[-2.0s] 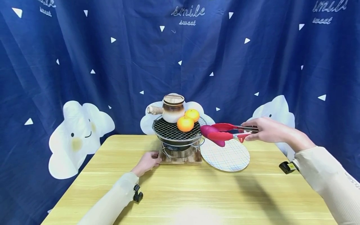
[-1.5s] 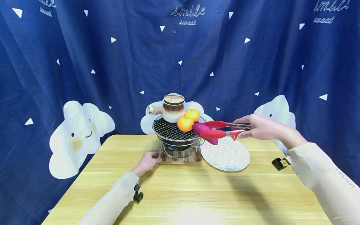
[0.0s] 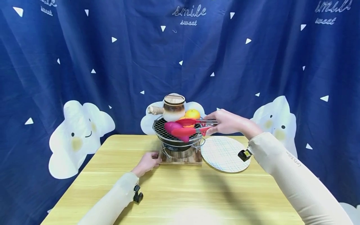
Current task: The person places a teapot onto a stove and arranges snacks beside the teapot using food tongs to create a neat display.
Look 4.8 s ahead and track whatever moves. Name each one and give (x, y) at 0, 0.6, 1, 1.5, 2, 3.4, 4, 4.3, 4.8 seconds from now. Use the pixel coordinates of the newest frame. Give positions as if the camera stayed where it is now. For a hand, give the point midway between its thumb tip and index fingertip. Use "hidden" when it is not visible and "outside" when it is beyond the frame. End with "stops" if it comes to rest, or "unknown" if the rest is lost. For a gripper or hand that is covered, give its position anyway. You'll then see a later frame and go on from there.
purple sweet potato: (175, 130) (171, 129) (167, 128) (165, 127) (165, 126) (166, 126) stops
red and steel food tongs: (196, 126) (188, 126) (183, 124) (179, 123) (177, 122) (177, 121) (179, 120) stops
right hand: (203, 128) (196, 126) (191, 125) (188, 126) (187, 125) (187, 124) (189, 124) stops

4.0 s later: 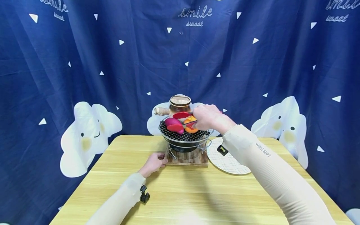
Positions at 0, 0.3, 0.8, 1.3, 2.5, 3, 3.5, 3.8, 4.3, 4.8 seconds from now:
red and steel food tongs: (185, 121) (185, 121) (186, 120) (196, 117) (228, 125) (238, 130) (245, 135) (249, 138) (253, 142) (256, 148)
right hand: (195, 124) (195, 124) (197, 124) (206, 122) (238, 127) (247, 133) (253, 139) (257, 142) (260, 146) (263, 152)

